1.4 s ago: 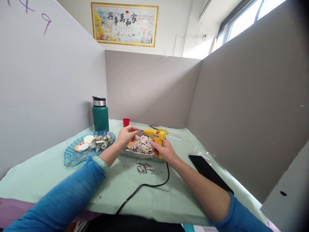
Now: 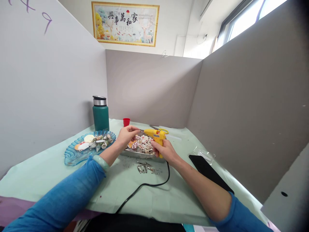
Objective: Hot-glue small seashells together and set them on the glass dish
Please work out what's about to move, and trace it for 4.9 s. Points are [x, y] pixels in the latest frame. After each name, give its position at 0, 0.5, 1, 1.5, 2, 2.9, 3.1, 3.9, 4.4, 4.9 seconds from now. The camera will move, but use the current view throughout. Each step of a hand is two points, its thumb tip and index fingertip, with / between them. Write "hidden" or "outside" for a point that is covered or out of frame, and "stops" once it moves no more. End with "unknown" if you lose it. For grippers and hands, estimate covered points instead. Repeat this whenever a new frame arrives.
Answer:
yellow hot glue gun: [157, 135] [158, 141] [152, 148] stops
grey-green seashell piece: [140, 131] [138, 128] [145, 131] [150, 134] [152, 135] [152, 136] [152, 136] [151, 133] [151, 134] [151, 136]
left hand: [141, 131]/[139, 131] [141, 129]/[138, 129] [145, 132]/[143, 132] [149, 134]/[149, 135] [150, 135]/[151, 132] [152, 139]/[153, 134] [152, 139]/[153, 134] [149, 135]/[150, 130] [150, 138]/[150, 132] [148, 135]/[149, 134]
right hand: [151, 141]/[155, 150] [154, 145]/[159, 143] [156, 137]/[156, 136] [154, 133]/[155, 135] [154, 138]/[156, 140] [155, 138]/[155, 139] [155, 139]/[155, 139] [155, 136]/[155, 133] [152, 139]/[154, 141] [154, 140]/[154, 137]

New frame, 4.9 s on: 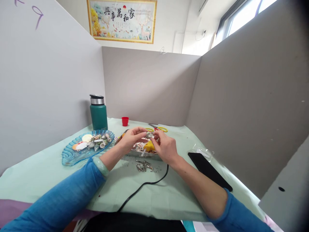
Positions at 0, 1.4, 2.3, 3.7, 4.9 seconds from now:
grey-green seashell piece: [150, 135] [149, 137] [151, 136] [142, 132] [105, 135]
left hand: [147, 134]/[148, 132] [149, 137]/[148, 135] [148, 137]/[146, 137] [144, 134]/[142, 133] [105, 134]/[106, 133]

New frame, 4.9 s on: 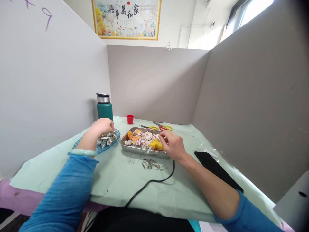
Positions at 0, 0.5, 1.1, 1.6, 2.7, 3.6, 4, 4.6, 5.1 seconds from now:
yellow hot glue gun: [156, 145] [156, 145] [156, 145] [156, 145] [156, 145] [156, 145] [156, 145] [156, 144] [160, 137]
left hand: [112, 132]/[113, 131] [114, 122]/[114, 123] [134, 148]/[137, 148] [141, 142]/[141, 141] [144, 137]/[143, 136] [134, 143]/[134, 144] [145, 134]/[145, 134] [145, 134]/[144, 132] [142, 129]/[140, 126]
right hand: [161, 137]/[159, 138] [161, 138]/[160, 140] [160, 140]/[162, 143] [160, 139]/[162, 143] [160, 140]/[162, 143] [160, 140]/[162, 143] [160, 140]/[162, 143] [158, 146]/[162, 145] [160, 137]/[163, 136]

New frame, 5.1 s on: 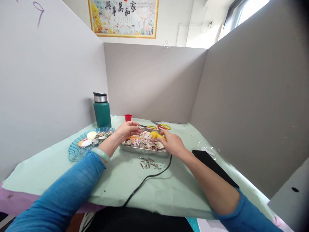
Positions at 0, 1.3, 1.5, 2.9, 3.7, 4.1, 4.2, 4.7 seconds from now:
yellow hot glue gun: [157, 136] [163, 127] [164, 125] [165, 132] stops
small pink-white seashell: [140, 127] [152, 133] [150, 132] [143, 125] stops
left hand: [140, 129]/[138, 126] [153, 135]/[153, 134] [151, 133]/[151, 133] [143, 126]/[143, 125] stops
right hand: [158, 137]/[161, 135] [155, 136]/[158, 129] [157, 132]/[158, 129] [159, 134]/[156, 140] stops

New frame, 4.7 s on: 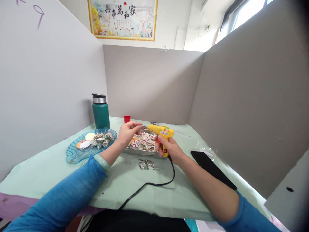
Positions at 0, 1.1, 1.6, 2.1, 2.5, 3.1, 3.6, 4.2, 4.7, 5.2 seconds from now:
right hand: [159, 135]/[154, 141] [159, 135]/[155, 141] [159, 135]/[155, 141] [156, 138]/[155, 146] [157, 137]/[155, 146] [157, 137]/[157, 148] stops

